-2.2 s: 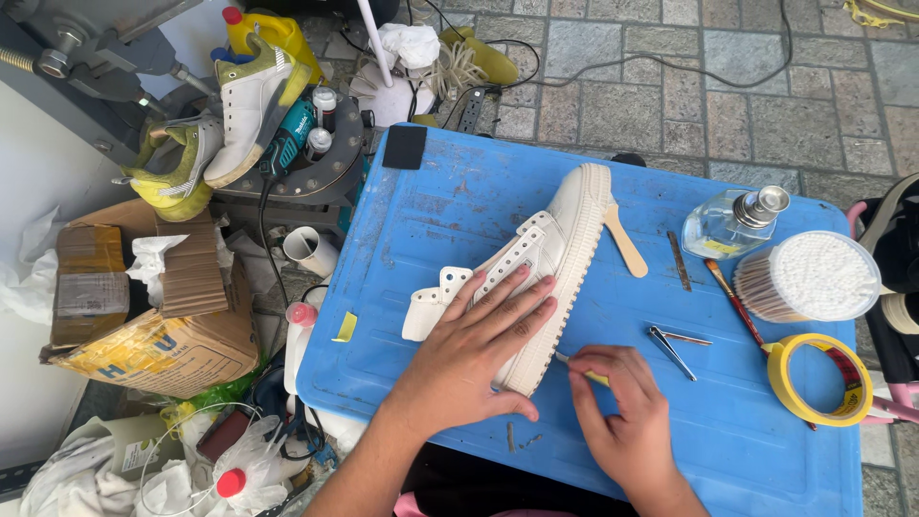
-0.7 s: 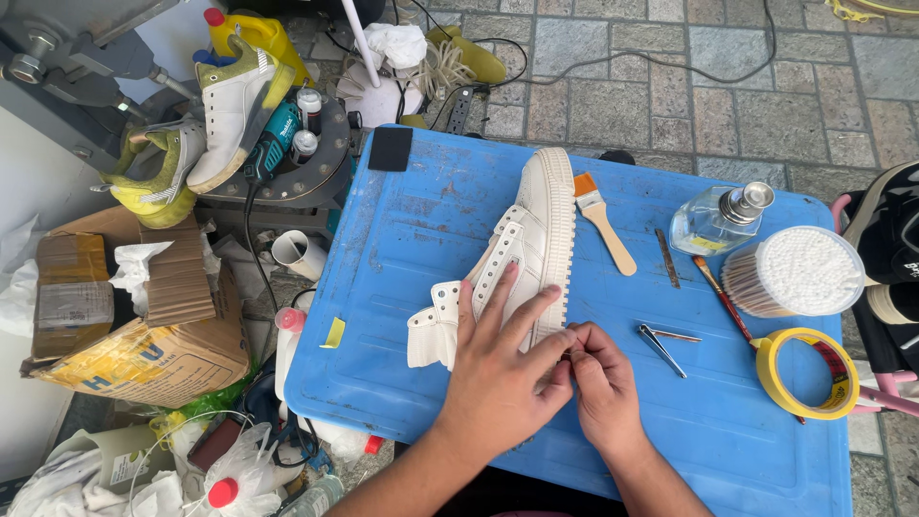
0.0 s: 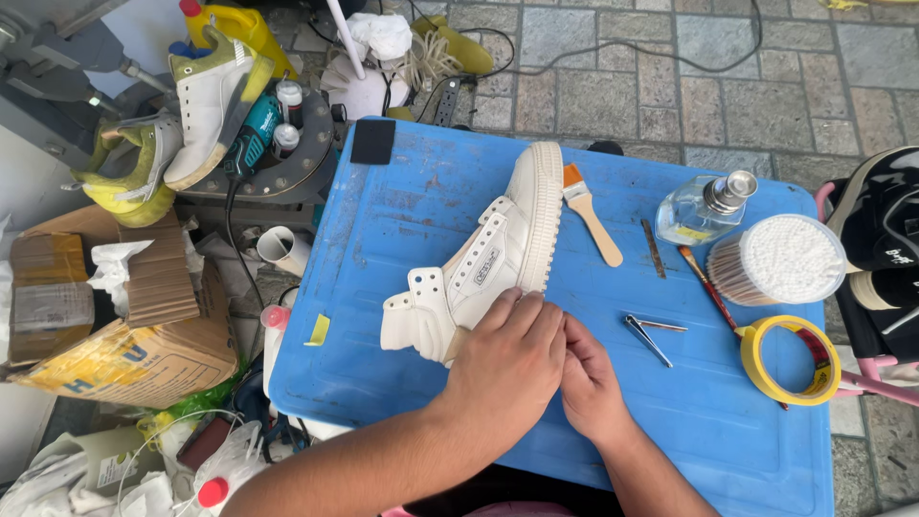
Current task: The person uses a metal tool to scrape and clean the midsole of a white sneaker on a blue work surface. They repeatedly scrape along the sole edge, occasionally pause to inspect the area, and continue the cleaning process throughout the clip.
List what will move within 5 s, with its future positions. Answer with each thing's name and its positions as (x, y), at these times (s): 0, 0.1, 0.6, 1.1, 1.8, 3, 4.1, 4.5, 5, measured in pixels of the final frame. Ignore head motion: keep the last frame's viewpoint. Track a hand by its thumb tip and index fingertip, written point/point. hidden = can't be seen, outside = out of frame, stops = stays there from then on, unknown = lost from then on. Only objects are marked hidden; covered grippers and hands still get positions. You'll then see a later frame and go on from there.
white high-top sneaker: (500, 258) (500, 258) (500, 258) (476, 241) (458, 221) (503, 248) stops
small blade with yellow handle: hidden hidden (571, 366) (557, 348) (552, 338) hidden hidden (532, 318) (545, 340)
left hand: (543, 358)/(546, 326) (549, 352)/(549, 326) (470, 304)/(456, 306) (467, 322)/(441, 229) (425, 295)/(425, 207) (516, 269)/(488, 274) (519, 269)/(487, 267) stops
right hand: (558, 350)/(540, 325) (564, 349)/(543, 323) (558, 362)/(563, 353) (565, 362)/(563, 340) (562, 347)/(564, 336) (545, 321)/(548, 307) (531, 325)/(532, 308) (536, 326)/(527, 323) (540, 318)/(532, 340)

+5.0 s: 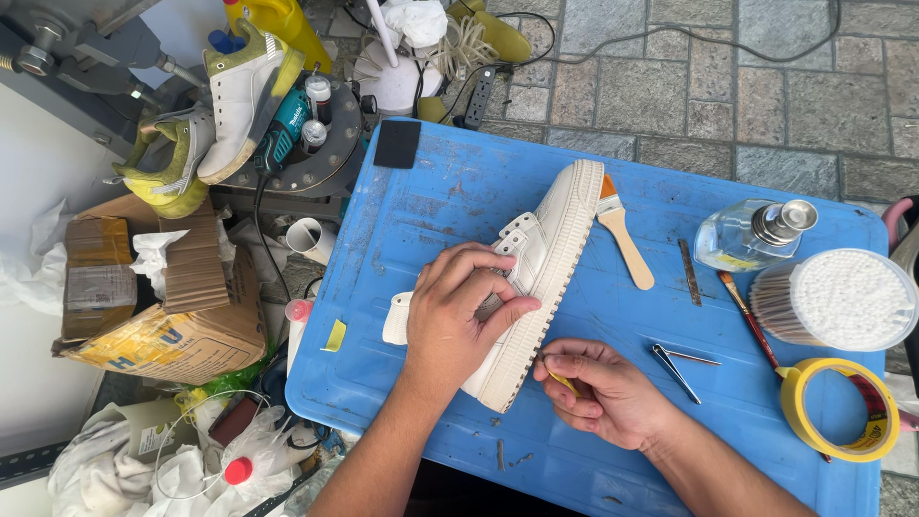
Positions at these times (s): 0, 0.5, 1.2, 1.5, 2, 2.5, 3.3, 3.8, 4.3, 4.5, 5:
small blade with yellow handle: (560, 379) (549, 351) (544, 358) (546, 350) (547, 354) (552, 350) (547, 350) hidden hidden hidden hidden
left hand: (538, 309)/(504, 302) (537, 307)/(503, 300) (538, 310)/(504, 305) (538, 308)/(502, 304) (537, 308)/(503, 304) (537, 308)/(503, 304) (537, 308)/(501, 303) (529, 306)/(493, 302) (532, 306)/(495, 302) (533, 307)/(496, 300) (524, 356)/(526, 324)
right hand: (556, 355)/(546, 378) (555, 363)/(553, 353) (555, 354)/(551, 377) (554, 357)/(538, 365) (555, 354)/(543, 374) (560, 356)/(542, 366) (553, 359)/(545, 347) (542, 355)/(536, 368) (541, 351)/(551, 370) (545, 350)/(555, 369) (554, 350)/(563, 371)

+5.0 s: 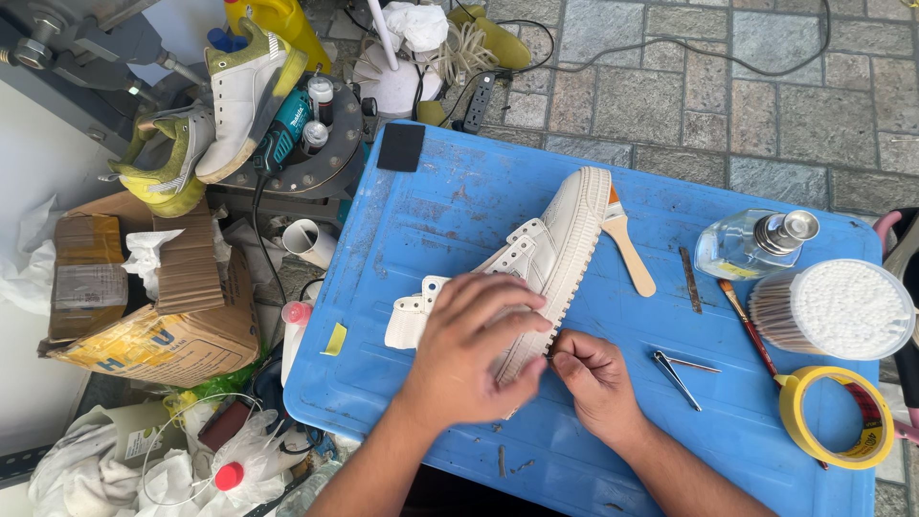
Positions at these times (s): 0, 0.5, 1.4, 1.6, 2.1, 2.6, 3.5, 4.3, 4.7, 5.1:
white high-top sneaker: (526, 287) (524, 284) (527, 290) (527, 289) (523, 291) (512, 287) (524, 306) (544, 306) (556, 305) (555, 305)
small blade with yellow handle: hidden hidden hidden hidden (555, 359) (545, 364) (585, 402) (633, 418) stops
metal nail clipper: (679, 373) (679, 373) (679, 373) (679, 373) (679, 373) (679, 373) (679, 373) (674, 378) (641, 425) (647, 417)
left hand: (536, 362)/(539, 331) (556, 375)/(554, 352) (492, 329)/(492, 321) (493, 331)/(499, 314) (521, 447)/(511, 287) (509, 434)/(492, 272) (568, 457)/(538, 317) (622, 451)/(559, 320) (619, 448)/(580, 322) (621, 448)/(579, 322)
right hand: (559, 356)/(568, 377) (560, 359)/(568, 379) (570, 355)/(555, 367) (556, 366)/(555, 360) (559, 366)/(558, 354) (547, 373)/(551, 358) (589, 417)/(591, 401) (672, 396)/(683, 368) (635, 440)/(647, 414) (639, 430)/(644, 422)

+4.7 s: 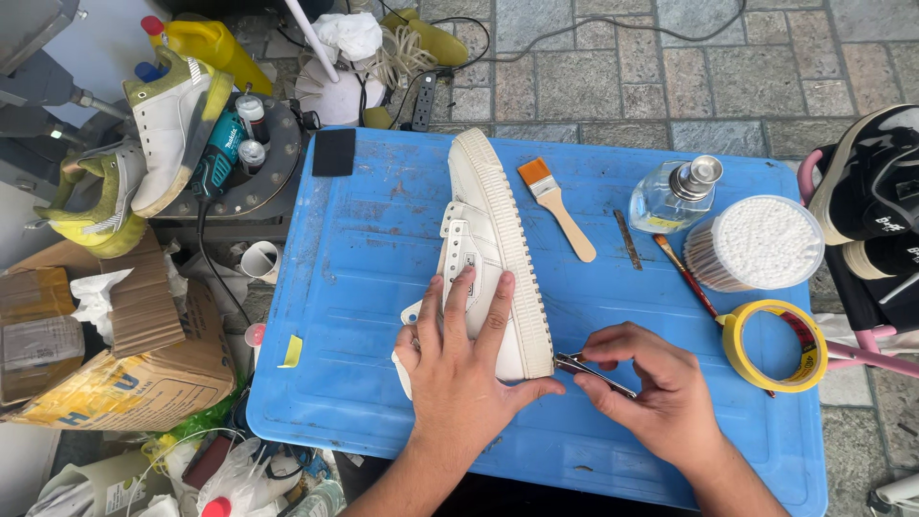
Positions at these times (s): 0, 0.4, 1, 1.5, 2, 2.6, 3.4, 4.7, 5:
metal nail clipper: (593, 375) (597, 367) (588, 357) (591, 352) (589, 348) (591, 347) (606, 365) (575, 378) (575, 375)
left hand: (567, 397)/(509, 279) (568, 396)/(508, 280) (566, 398)/(508, 279) (569, 398)/(509, 283) (566, 397)/(506, 281) (566, 394)/(508, 284) (562, 387)/(507, 283) (540, 393)/(491, 283) (543, 392)/(492, 284)
right hand: (580, 386)/(587, 359) (582, 375)/(586, 367) (575, 363)/(581, 361) (574, 360)/(565, 311) (576, 359)/(572, 333) (585, 352)/(583, 338) (587, 383)/(596, 365) (556, 394)/(593, 348) (559, 390)/(591, 346)

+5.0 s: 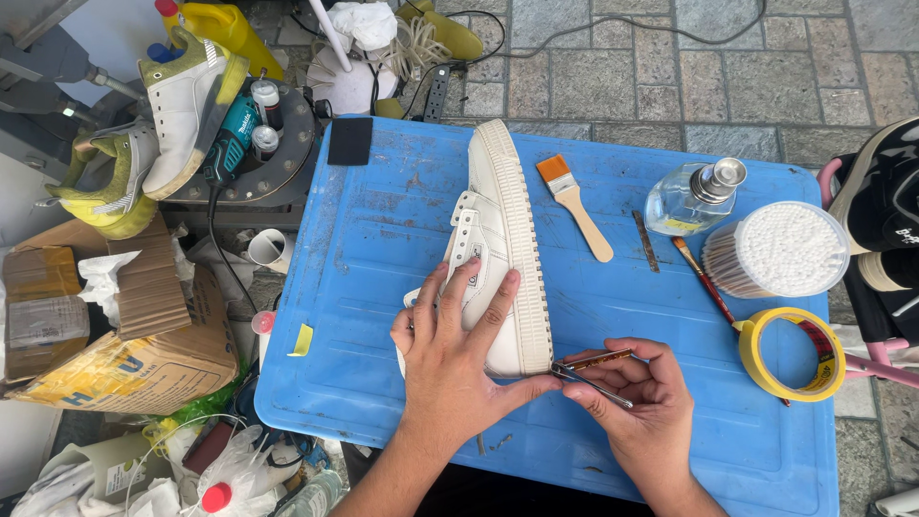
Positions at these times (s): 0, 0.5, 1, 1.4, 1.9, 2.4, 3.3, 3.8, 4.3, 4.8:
right hand: (576, 389)/(609, 346) (580, 374)/(605, 340) (576, 382)/(605, 342) (576, 379)/(607, 342) (577, 374)/(603, 339) (583, 366)/(609, 350) (567, 388)/(617, 349) (571, 385)/(575, 371) (566, 381)/(575, 370) (567, 373)/(637, 308)

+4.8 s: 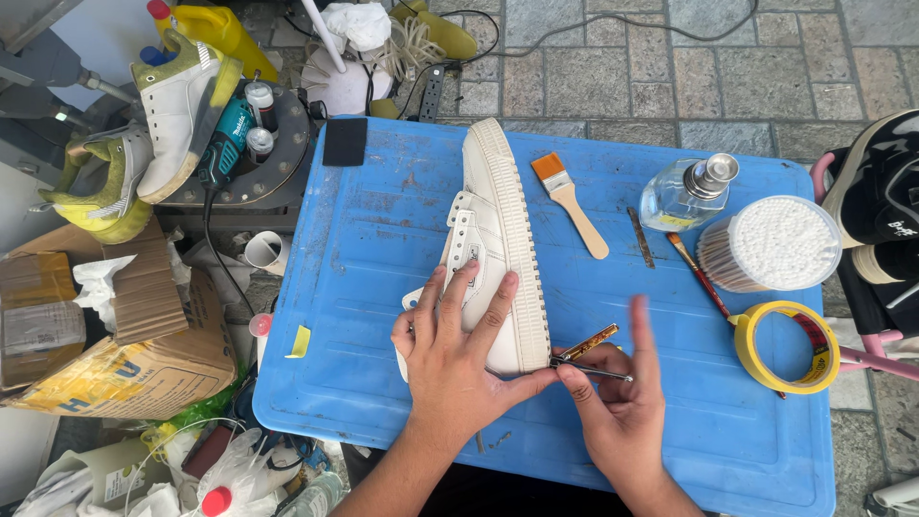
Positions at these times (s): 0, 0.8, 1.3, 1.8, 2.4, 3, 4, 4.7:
white high-top sneaker: (490, 261) (487, 260) (498, 255) (485, 246) (449, 243) (450, 241) (450, 233) (449, 232)
metal nail clipper: (589, 360) (598, 362) (648, 325) (633, 320) stops
rusty thin metal strip: (639, 237) (639, 237) (639, 237) (636, 244) (608, 253) (620, 252) (504, 328) (506, 332)
left hand: (564, 377)/(512, 279) (560, 376)/(507, 276) (565, 364)/(537, 269) (535, 384)/(535, 299) (476, 375)/(492, 297) (479, 373)/(488, 292) (494, 362)/(484, 278) (495, 361)/(488, 279)
right hand: (566, 372)/(636, 306) (581, 369)/(606, 338) (644, 335)/(653, 305) (650, 258)/(661, 254) (616, 269)/(630, 263) (631, 269)/(645, 239) (517, 345)/(509, 328) (514, 350)/(505, 336)

